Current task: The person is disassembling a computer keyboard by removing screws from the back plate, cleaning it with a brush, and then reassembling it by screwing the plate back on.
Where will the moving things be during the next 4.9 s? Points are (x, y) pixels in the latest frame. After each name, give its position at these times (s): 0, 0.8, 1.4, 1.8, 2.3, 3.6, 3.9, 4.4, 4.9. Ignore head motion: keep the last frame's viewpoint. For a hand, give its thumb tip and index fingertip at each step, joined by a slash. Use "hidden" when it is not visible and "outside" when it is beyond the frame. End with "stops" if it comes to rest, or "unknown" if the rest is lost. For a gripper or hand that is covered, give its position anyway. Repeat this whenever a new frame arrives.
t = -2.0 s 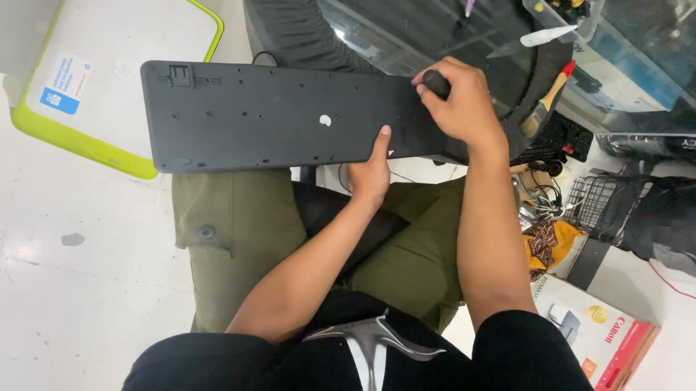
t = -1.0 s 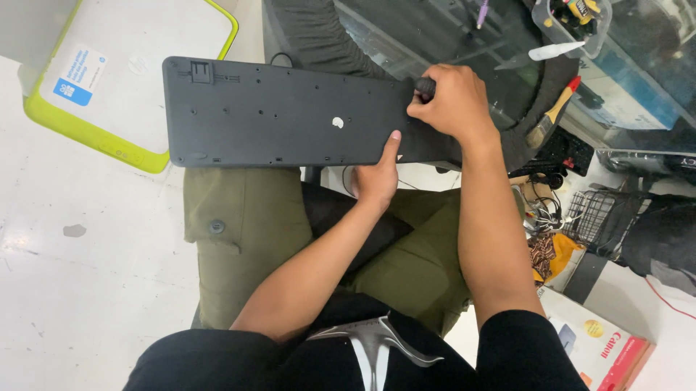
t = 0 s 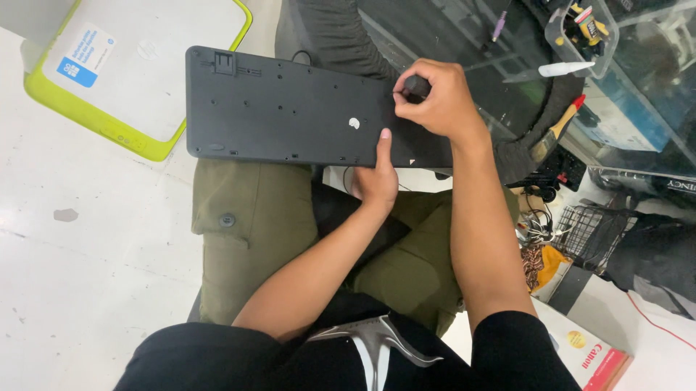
black-handled screwdriver: (414, 87) (385, 76) (381, 77) (407, 45) (407, 43) (399, 52) (399, 52) (398, 57) (397, 60)
right hand: (403, 98)/(399, 94) (374, 85)/(371, 84) (373, 84)/(370, 82) (412, 56)/(395, 37) (418, 42)/(429, 13) (412, 34)/(426, 25) (416, 36)/(423, 23) (410, 44)/(424, 34) (400, 43)/(426, 40)

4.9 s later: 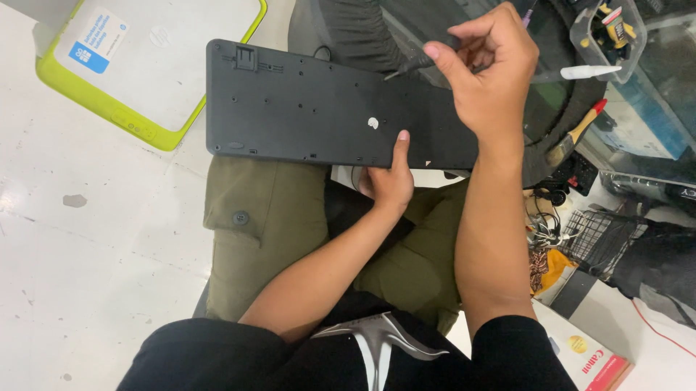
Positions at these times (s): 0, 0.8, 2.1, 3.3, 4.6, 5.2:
black keyboard with white sticker remnant: (355, 112) (354, 111) (355, 111) (355, 112) (354, 108) (368, 115)
black-handled screwdriver: (424, 59) (424, 57) (423, 53) (480, 27) (495, 12) (498, 24)
left hand: (402, 134)/(387, 127) (402, 133)/(387, 127) (402, 133)/(388, 125) (403, 134)/(391, 131) (344, 126)/(335, 121) (356, 134)/(351, 136)
right hand: (429, 41)/(456, 39) (439, 43)/(445, 31) (443, 46)/(437, 28) (528, 14)/outside (492, 8)/(492, 7) (487, 15)/(486, 16)

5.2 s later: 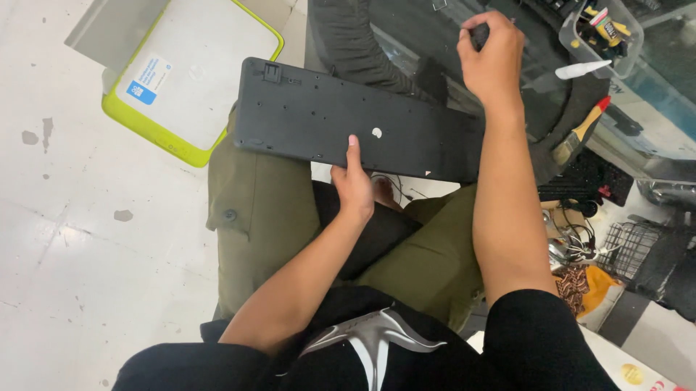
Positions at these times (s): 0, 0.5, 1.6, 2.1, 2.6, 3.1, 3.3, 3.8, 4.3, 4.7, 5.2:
black-handled screwdriver: (477, 37) (408, 155) (408, 168) (419, 166) (406, 176) (402, 170) (398, 173) (436, 161) (420, 149) (417, 149) (403, 164)
left hand: (351, 139)/(351, 146) (355, 146)/(350, 143) (375, 162)/(370, 167) (367, 155)/(371, 167) (380, 153)/(378, 160) (380, 157)/(379, 164) (386, 159)/(377, 160) (375, 159)/(373, 162) stops
right hand: (466, 30)/(465, 31) (393, 155)/(390, 149) (394, 168)/(392, 160) (402, 166)/(396, 162) (389, 172)/(382, 171) (385, 175)/(388, 158) (387, 172)/(387, 162) (420, 166)/(419, 143) (428, 136)/(438, 116) (422, 136)/(433, 116) (415, 154)/(408, 131)

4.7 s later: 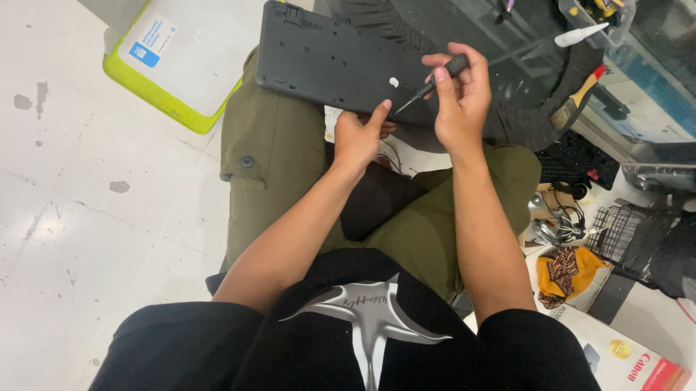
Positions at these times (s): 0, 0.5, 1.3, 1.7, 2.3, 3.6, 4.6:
black-handled screwdriver: (433, 84) (422, 93) (424, 97) (423, 94) (423, 96) (426, 82) (424, 87)
left hand: (388, 101)/(389, 117) (387, 102)/(386, 114) (385, 102)/(385, 113) (385, 100)/(386, 116) (386, 100)/(386, 112) (398, 119)/(375, 115) (398, 116)/(375, 118)
right hand: (439, 68)/(449, 50) (434, 82)/(428, 57) (425, 86)/(444, 82) (431, 80)/(434, 70) (419, 86)/(446, 81) (438, 67)/(442, 53) (431, 71)/(441, 65)

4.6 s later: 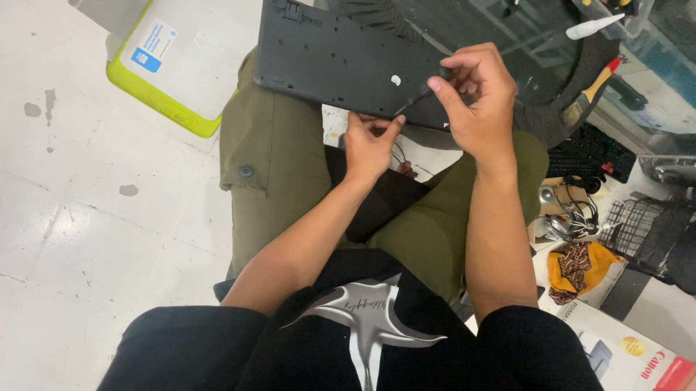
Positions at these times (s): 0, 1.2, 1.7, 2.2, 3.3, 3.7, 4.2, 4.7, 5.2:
black keyboard with white sticker remnant: (380, 70) (400, 43) (392, 1) outside (386, 81) (361, 91) (487, 94) stops
black-handled screwdriver: (426, 91) (415, 89) (448, 65) (522, 12) (622, 108) (582, 120) (439, 97) (62, 115) outside
wooden paintbrush with red tip: (589, 93) (589, 93) (589, 93) (589, 93) (650, 83) (644, 110) (485, 70) outside outside
left hand: (401, 118)/(378, 120) (398, 117)/(380, 114) (398, 118)/(380, 117) (399, 112)/(387, 112) (431, 77)/(421, 95) (429, 75)/(416, 115) (381, 153)/(376, 144) (261, 192)/(247, 184) (257, 209)/(255, 204)
right hand: (433, 75)/(444, 68) (410, 86)/(421, 67) (479, 42)/(483, 41) outside (626, 80)/(621, 93) (627, 96)/(662, 89) (491, 39)/(483, 17) outside outside

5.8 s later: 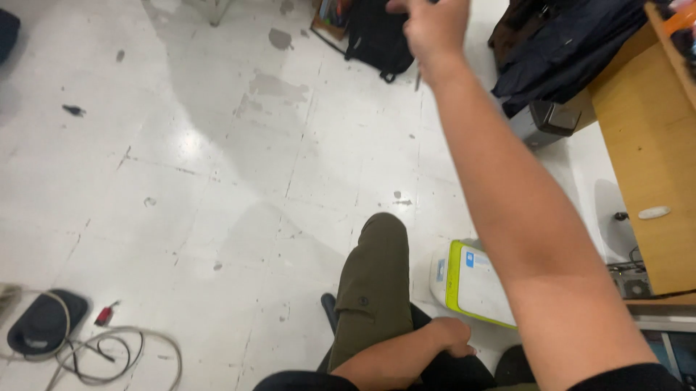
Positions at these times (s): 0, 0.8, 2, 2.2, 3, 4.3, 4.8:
black-handled screwdriver: (420, 74) (492, 220) outside outside outside outside outside
left hand: (478, 354)/(460, 342) (473, 363)/(458, 347) outside outside outside outside outside
right hand: outside (475, 209)/(472, 203) outside outside outside outside outside

